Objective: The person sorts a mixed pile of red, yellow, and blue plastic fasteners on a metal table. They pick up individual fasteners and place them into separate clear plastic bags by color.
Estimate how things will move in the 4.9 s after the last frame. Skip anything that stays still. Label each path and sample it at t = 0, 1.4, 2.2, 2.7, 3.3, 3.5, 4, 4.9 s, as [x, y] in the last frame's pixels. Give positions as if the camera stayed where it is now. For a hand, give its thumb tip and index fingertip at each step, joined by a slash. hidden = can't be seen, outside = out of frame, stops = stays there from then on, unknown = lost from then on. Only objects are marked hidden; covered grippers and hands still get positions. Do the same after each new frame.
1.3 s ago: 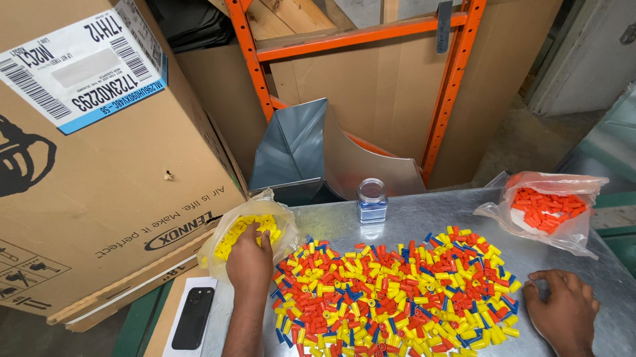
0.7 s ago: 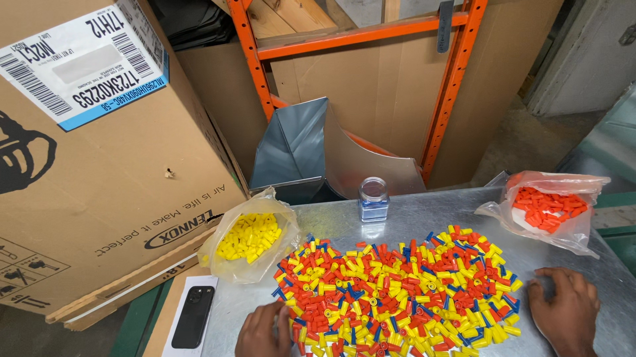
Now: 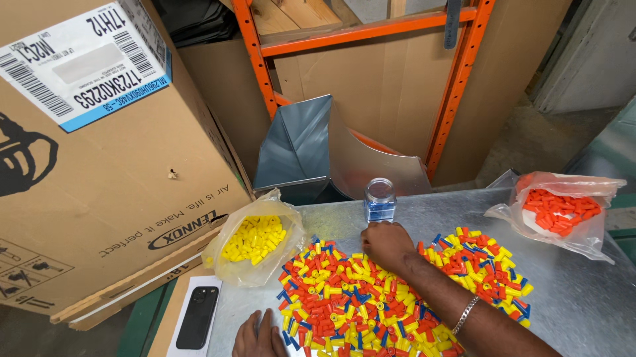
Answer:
yellow plastic fastener: hidden hidden hidden hidden [368, 245] [352, 235] hidden hidden
right hand: [361, 244]/[363, 244] [452, 234]/[450, 232] [292, 249]/[292, 255] [349, 225]/[345, 224] [372, 244]/[369, 244] [359, 237]/[355, 237] [292, 231]/[287, 231] [354, 250]/[353, 253]

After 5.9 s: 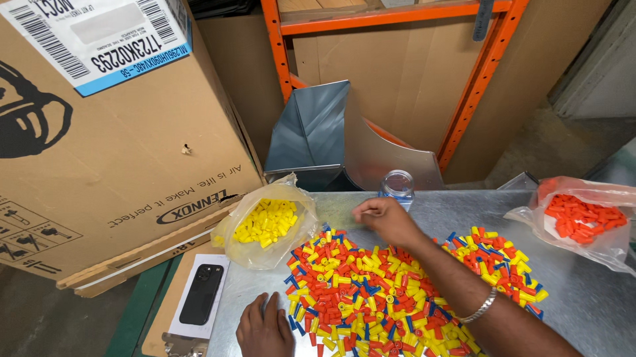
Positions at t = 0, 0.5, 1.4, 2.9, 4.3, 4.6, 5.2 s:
red plastic fastener: hidden [402, 244] [582, 221] hidden hidden hidden hidden
blue plastic fastener: hidden hidden [456, 237] [456, 237] [456, 237] [452, 229] [444, 214]
right hand: [356, 216]/[351, 216] [395, 250]/[387, 246] [593, 224]/[590, 221] [555, 230]/[554, 220] [462, 231]/[455, 225] [453, 236]/[441, 230] [445, 216]/[439, 218]

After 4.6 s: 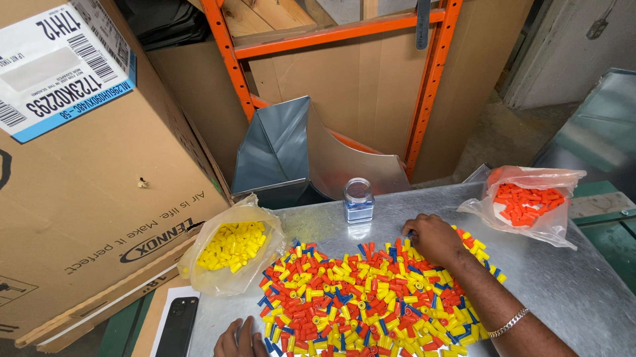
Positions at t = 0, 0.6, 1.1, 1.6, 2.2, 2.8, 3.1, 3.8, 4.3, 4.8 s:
blue plastic fastener: [409, 230] [399, 216] [366, 185] hidden hidden hidden hidden hidden hidden hidden
blue plastic fastener: hidden [403, 236] [403, 236] hidden hidden [373, 205] [361, 189] hidden hidden hidden
yellow plastic fastener: hidden hidden hidden hidden hidden [399, 244] [399, 244] [393, 239] [369, 233] [266, 256]
right hand: [412, 236]/[402, 231] [400, 218]/[396, 221] [368, 184]/[364, 179] [393, 221]/[398, 225] [399, 232]/[399, 232] [380, 204]/[379, 200] [368, 187]/[368, 182] [387, 244]/[382, 240] [373, 229]/[369, 228] [274, 256]/[266, 250]

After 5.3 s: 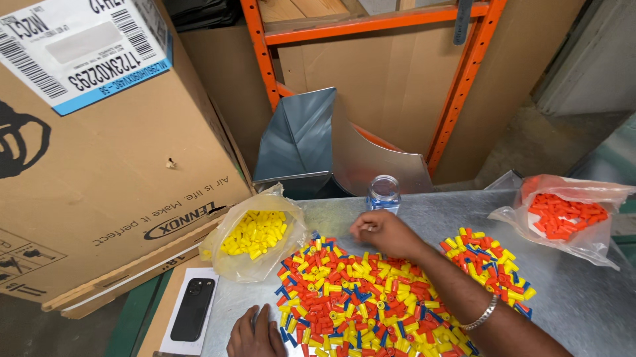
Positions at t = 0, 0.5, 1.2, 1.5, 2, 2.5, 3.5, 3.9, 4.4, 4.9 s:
red plastic fastener: hidden [394, 246] [452, 231] [570, 224] hidden hidden hidden hidden hidden hidden
yellow plastic fastener: hidden hidden [430, 246] [430, 246] [430, 246] [430, 246] [430, 246] [430, 244] [425, 225] [302, 240]
right hand: [355, 233]/[348, 234] [399, 248]/[390, 242] [455, 241]/[454, 233] [562, 226]/[568, 221] [437, 236]/[432, 230] [416, 236]/[410, 238] [533, 217]/[538, 217] [433, 239]/[425, 233] [430, 224]/[426, 224] [313, 238]/[308, 234]

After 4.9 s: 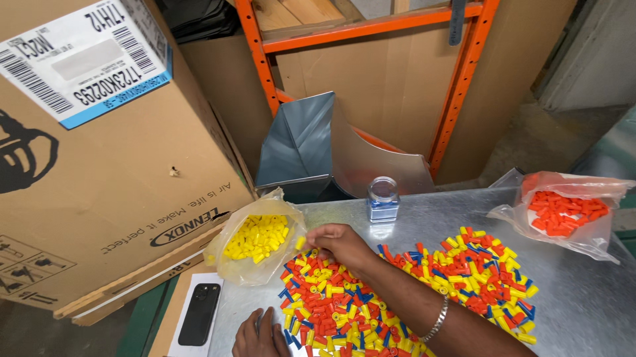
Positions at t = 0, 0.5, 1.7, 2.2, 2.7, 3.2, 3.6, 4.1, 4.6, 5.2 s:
red plastic fastener: hidden hidden [421, 247] [421, 247] [424, 243] [428, 239] [472, 229] hidden hidden hidden
right hand: [311, 240]/[306, 237] [363, 225]/[357, 227] [563, 215]/[567, 215] [438, 238]/[435, 234] [416, 242]/[413, 244] [433, 235]/[428, 235] [478, 226]/[472, 226] [537, 211]/[541, 206] [466, 234]/[462, 235] [470, 236]/[467, 236]

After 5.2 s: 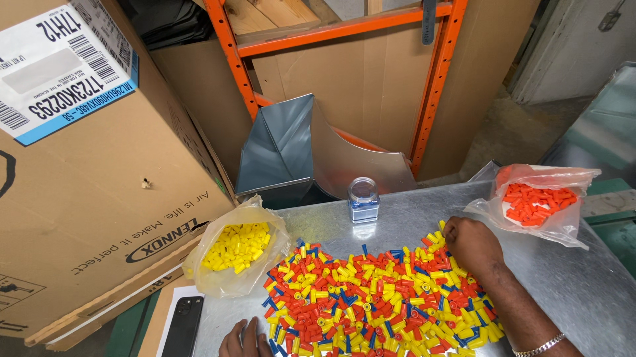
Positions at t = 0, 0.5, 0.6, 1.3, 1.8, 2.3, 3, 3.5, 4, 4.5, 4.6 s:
red plastic fastener: hidden [441, 223] [438, 221] [543, 213] hidden hidden hidden hidden hidden hidden hidden
yellow plastic fastener: hidden hidden hidden [444, 226] [442, 229] [412, 216] hidden hidden hidden hidden hidden
blue plastic fastener: [365, 249] [365, 249] [365, 249] [365, 249] [365, 249] [365, 249] [365, 249] [365, 249] [358, 236] hidden hidden
right hand: [448, 233]/[445, 233] [450, 223]/[443, 222] [445, 222]/[439, 221] [536, 210]/[532, 201] [454, 234]/[431, 218] [418, 219]/[414, 215] [275, 241]/[270, 235] [359, 230]/[354, 234] [358, 232]/[356, 234] [376, 185]/[371, 179] [379, 190]/[372, 186]

